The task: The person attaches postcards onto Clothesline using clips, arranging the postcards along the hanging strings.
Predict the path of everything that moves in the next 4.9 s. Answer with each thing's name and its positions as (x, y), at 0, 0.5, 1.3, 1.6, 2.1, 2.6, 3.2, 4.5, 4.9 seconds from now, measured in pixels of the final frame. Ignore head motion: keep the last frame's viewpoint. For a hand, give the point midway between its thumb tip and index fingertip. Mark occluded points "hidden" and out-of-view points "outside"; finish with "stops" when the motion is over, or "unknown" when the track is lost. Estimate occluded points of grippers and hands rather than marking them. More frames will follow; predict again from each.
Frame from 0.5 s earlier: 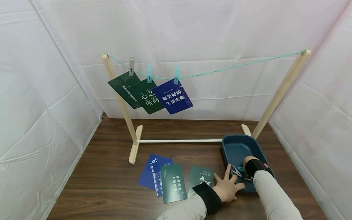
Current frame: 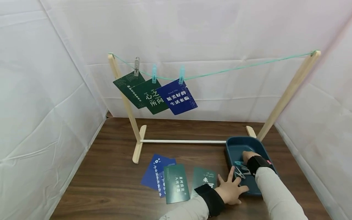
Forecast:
blue postcard with white text along its edge: (162, 184) (162, 184) (162, 184) (161, 187) (167, 180) (158, 167) (150, 152) (210, 107) (205, 98)
green postcard reading 星河滚烫人间理想: (177, 183) (177, 183) (177, 183) (177, 183) (167, 162) (171, 170) (174, 176) stops
blue postcard with white emblem: (156, 171) (156, 171) (156, 171) (156, 171) (159, 182) stops
gray clothespin: hidden hidden hidden (197, 153) (194, 160) (194, 162) (200, 166) (216, 75) (209, 64)
left hand: (245, 193) (246, 184) (163, 163) (161, 169) (161, 158) (157, 166) (147, 152) (203, 103) (197, 93)
right hand: (244, 158) (240, 148) (206, 143) (196, 152) (194, 160) (194, 161) (200, 159) (215, 70) (208, 62)

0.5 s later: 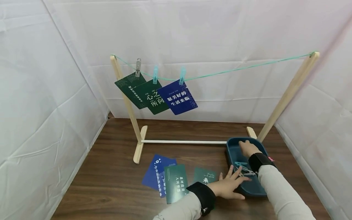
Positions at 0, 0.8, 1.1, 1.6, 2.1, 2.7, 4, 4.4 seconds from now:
blue postcard with white text along its edge: (163, 184) (163, 184) (162, 187) (167, 180) (158, 167) (150, 152) (210, 107) (205, 99)
green postcard reading 星河滚烫人间理想: (177, 183) (177, 183) (177, 183) (168, 162) (171, 170) (174, 175) stops
blue postcard with white emblem: (156, 171) (156, 171) (156, 171) (160, 181) stops
gray clothespin: hidden hidden (197, 153) (195, 159) (195, 162) (200, 165) (216, 76) (208, 65)
left hand: (246, 184) (164, 163) (162, 169) (161, 158) (158, 166) (148, 151) (203, 104) (198, 93)
right hand: (240, 148) (207, 143) (197, 152) (194, 159) (195, 161) (200, 159) (215, 71) (208, 63)

